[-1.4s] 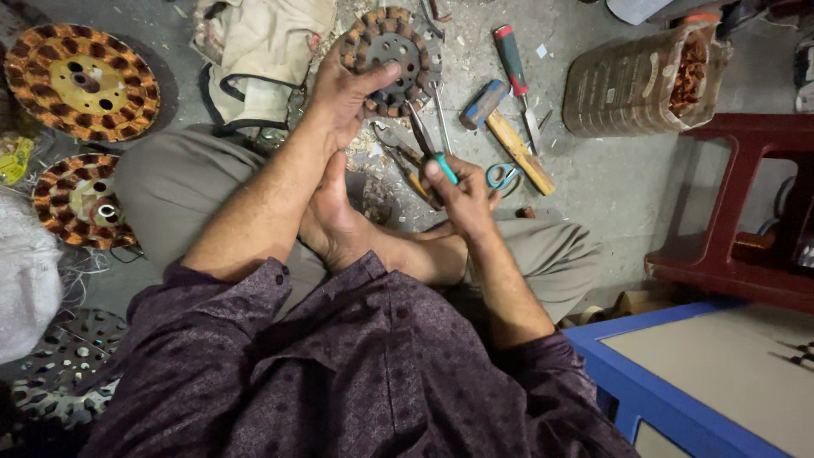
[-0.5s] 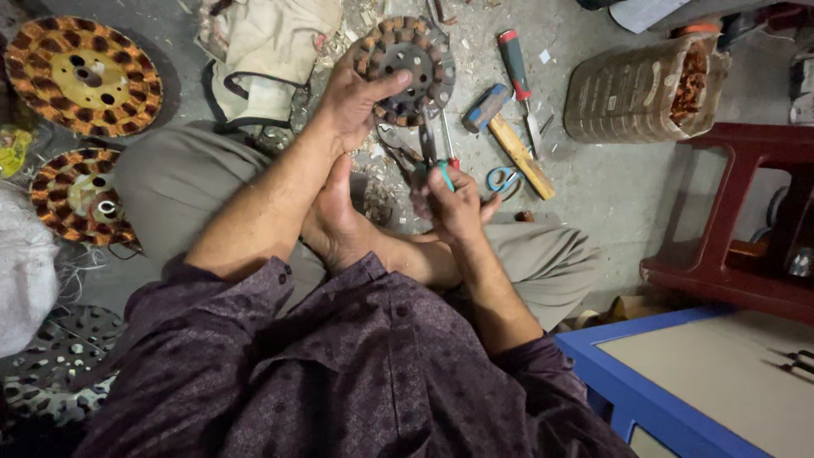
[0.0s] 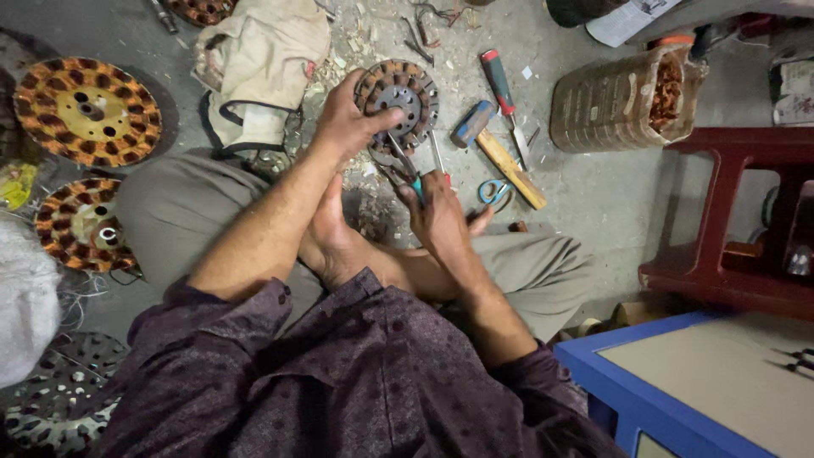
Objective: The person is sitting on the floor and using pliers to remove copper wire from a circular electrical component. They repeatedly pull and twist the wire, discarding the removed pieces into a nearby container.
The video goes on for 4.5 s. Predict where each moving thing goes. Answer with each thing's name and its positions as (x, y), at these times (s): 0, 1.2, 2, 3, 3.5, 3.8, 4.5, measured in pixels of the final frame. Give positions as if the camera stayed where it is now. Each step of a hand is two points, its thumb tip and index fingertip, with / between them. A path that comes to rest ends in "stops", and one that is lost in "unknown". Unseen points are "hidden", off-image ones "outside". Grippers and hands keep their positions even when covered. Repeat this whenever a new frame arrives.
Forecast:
grey circular stator with copper coils: (396, 106) (366, 92) (373, 80) (393, 98) (375, 79) (383, 81) (391, 88)
teal-handled long-nose pliers: (410, 172) (667, 138) (430, 166) (433, 182) (423, 173) (423, 170) (417, 187)
left hand: (402, 113)/(385, 75) (366, 90)/(369, 66) (379, 87)/(366, 57) (386, 95)/(385, 79) (381, 93)/(372, 58) (393, 100)/(375, 63) (392, 106)/(398, 61)
right hand: (405, 189)/(420, 189) (651, 153)/(662, 137) (421, 180)/(430, 191) (439, 194)/(432, 209) (417, 187)/(416, 198) (416, 184)/(423, 198) (440, 201)/(413, 216)

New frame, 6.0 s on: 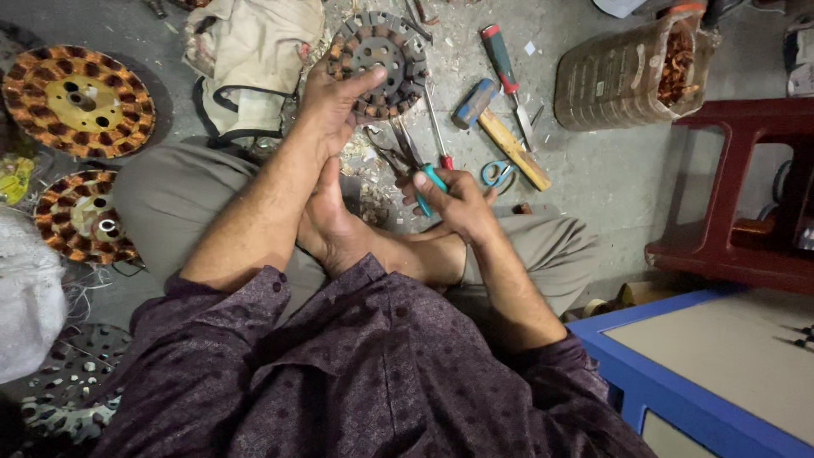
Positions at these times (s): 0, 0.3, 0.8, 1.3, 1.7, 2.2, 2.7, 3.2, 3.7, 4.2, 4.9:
grey circular stator with copper coils: (376, 64) (381, 66) (393, 72) (391, 71) (385, 70) (389, 71) (389, 84) (373, 62) (380, 65) (390, 68) (392, 80)
teal-handled long-nose pliers: (418, 163) (420, 157) (412, 170) (418, 166) (416, 166) (417, 164) (444, 158) (419, 160) (419, 154) (419, 172) (417, 171)
left hand: (381, 74)/(369, 45) (385, 76)/(375, 43) (391, 82)/(388, 40) (388, 82)/(387, 36) (385, 80)/(376, 41) (390, 82)/(383, 42) (384, 78)/(385, 61) (379, 72)/(375, 57) (385, 77)/(376, 51) (386, 77)/(386, 57) (390, 90)/(370, 58)
right hand: (418, 178)/(410, 195) (416, 171)/(408, 181) (436, 173)/(423, 207) (445, 163)/(411, 192) (422, 169)/(412, 194) (426, 169)/(421, 196) (456, 171)/(449, 189) (416, 175)/(409, 182) (412, 166)/(414, 187) (440, 185)/(418, 206) (427, 181)/(425, 208)

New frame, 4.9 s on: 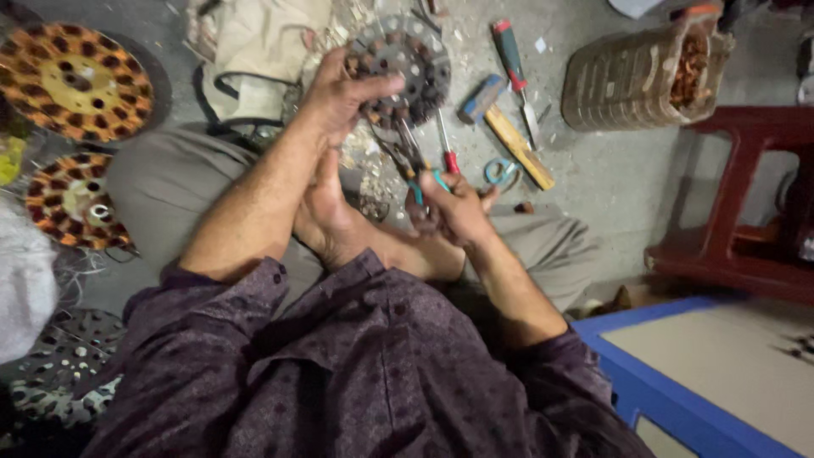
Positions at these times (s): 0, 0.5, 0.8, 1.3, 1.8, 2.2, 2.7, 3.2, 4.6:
grey circular stator with copper coils: (398, 71) (394, 70) (384, 61) (379, 52) (390, 56) (401, 67) (403, 70) (401, 66) (395, 60)
teal-handled long-nose pliers: (420, 167) (448, 154) (431, 160) (418, 155) (422, 146) (418, 173) (422, 170) (434, 162) (411, 168)
left hand: (396, 82)/(376, 48) (389, 66)/(389, 54) (388, 67)/(380, 46) (387, 65)/(379, 38) (394, 73)/(385, 36) (398, 84)/(400, 38) (399, 89)/(402, 44) (390, 68)/(389, 44) (397, 79)/(393, 50)
right hand: (430, 177)/(427, 204) (451, 167)/(446, 185) (434, 174)/(423, 183) (416, 167)/(406, 177) (420, 157)/(417, 182) (440, 184)/(423, 213) (446, 166)/(416, 196) (434, 171)/(436, 194) (433, 179)/(411, 202)

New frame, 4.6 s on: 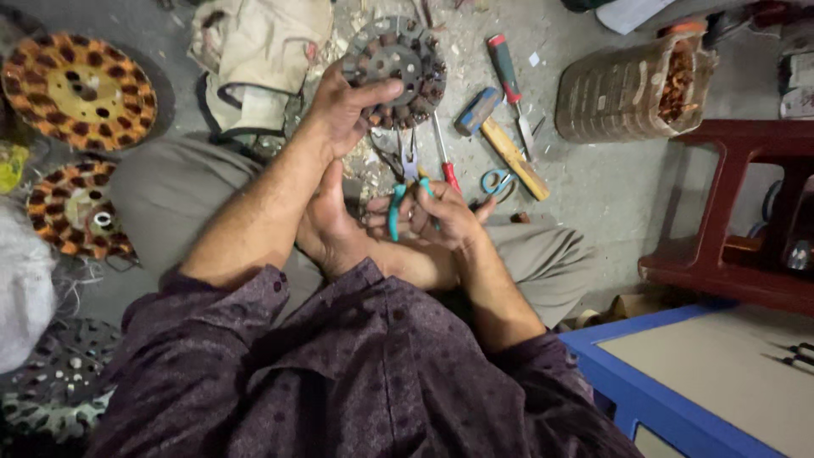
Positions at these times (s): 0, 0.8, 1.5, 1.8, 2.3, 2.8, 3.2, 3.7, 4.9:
grey circular stator with copper coils: (394, 73) (395, 80) (378, 70) (376, 59) (388, 65) (394, 69) (399, 76) (395, 70) (386, 55)
teal-handled long-nose pliers: (410, 177) (417, 173) (426, 167) (420, 160) (420, 154) (420, 171) (419, 170) stops
left hand: (396, 91)/(392, 63) (398, 93)/(391, 59) (384, 76)/(379, 53) (383, 68)/(373, 47) (392, 78)/(379, 55) (396, 83)/(397, 63) (397, 88)/(399, 59) (396, 85)/(392, 54) (388, 75)/(382, 46)
right hand: (430, 188)/(409, 210) (414, 184)/(415, 206) (423, 181)/(415, 184) (419, 176)/(413, 184) (420, 165)/(417, 191) (447, 183)/(414, 202) (440, 172)/(424, 200) (437, 171)/(420, 200) (439, 166)/(417, 195)

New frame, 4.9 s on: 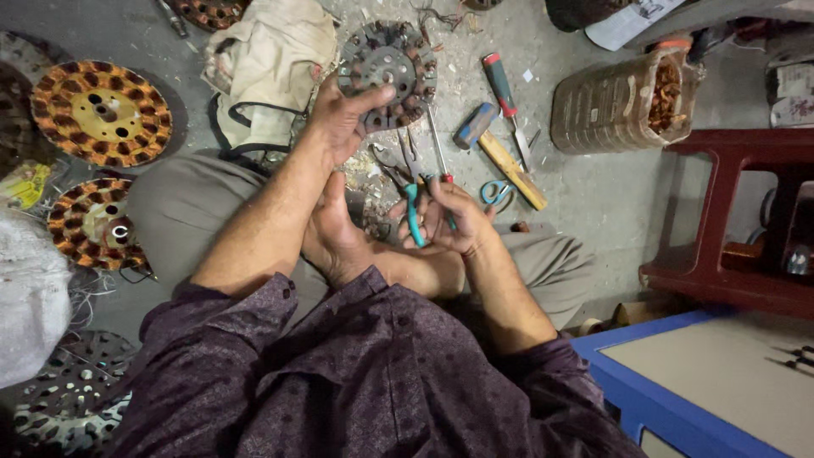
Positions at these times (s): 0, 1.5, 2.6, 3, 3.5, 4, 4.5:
grey circular stator with copper coils: (387, 75) (404, 87) (380, 74) (370, 69) (373, 74) stops
teal-handled long-nose pliers: (416, 178) (413, 173) (436, 144) (436, 158) (420, 160) stops
left hand: (389, 93)/(383, 67) (406, 102)/(400, 71) (368, 91)/(373, 76) (368, 94)/(358, 70) (381, 94)/(369, 68) stops
right hand: (439, 179)/(418, 206) (439, 173)/(417, 211) (425, 160)/(441, 150) (423, 174)/(429, 163) (413, 179)/(411, 182) (410, 175)/(415, 190) (413, 175)/(411, 190)

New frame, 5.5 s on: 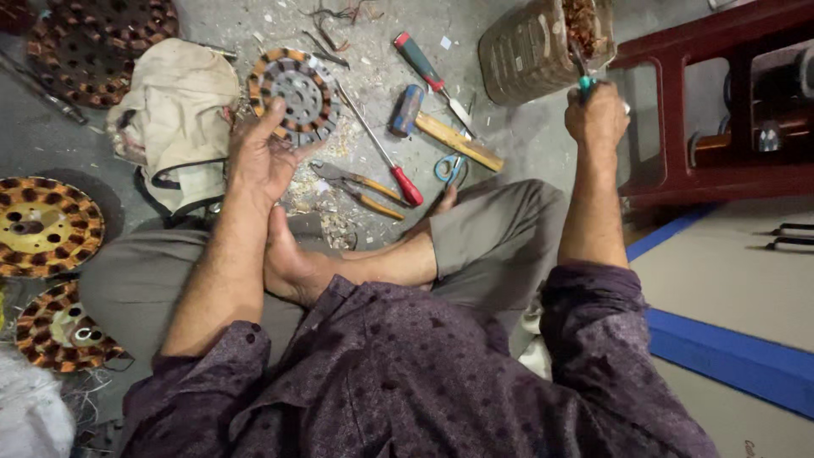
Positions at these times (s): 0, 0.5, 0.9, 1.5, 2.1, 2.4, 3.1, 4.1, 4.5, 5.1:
grey circular stator with copper coils: (294, 98) (283, 88) (313, 109) (325, 136) (311, 105) (304, 100) (303, 106) (286, 98) (293, 94) (306, 98)
teal-handled long-nose pliers: (584, 78) (383, 151) (404, 119) (415, 140) (365, 178) (353, 165) (392, 167) (382, 170) (359, 159) (360, 171)
left hand: (279, 109)/(285, 97) (278, 102)/(273, 85) (303, 112)/(307, 92) (296, 109)/(324, 107) (300, 104)/(309, 96) (306, 107)/(300, 90) (316, 106)/(295, 99) (296, 107)/(275, 87) (303, 104)/(287, 85) (309, 104)/(304, 93)
right hand: (577, 74)/(596, 76) (383, 168)/(389, 177) (406, 141)/(415, 144) (421, 161)/(438, 167) (360, 193)/(385, 194) (358, 177)/(355, 191) (383, 182)/(395, 181) (384, 185)/(385, 186) (361, 176)/(366, 190) (363, 178)/(365, 199)

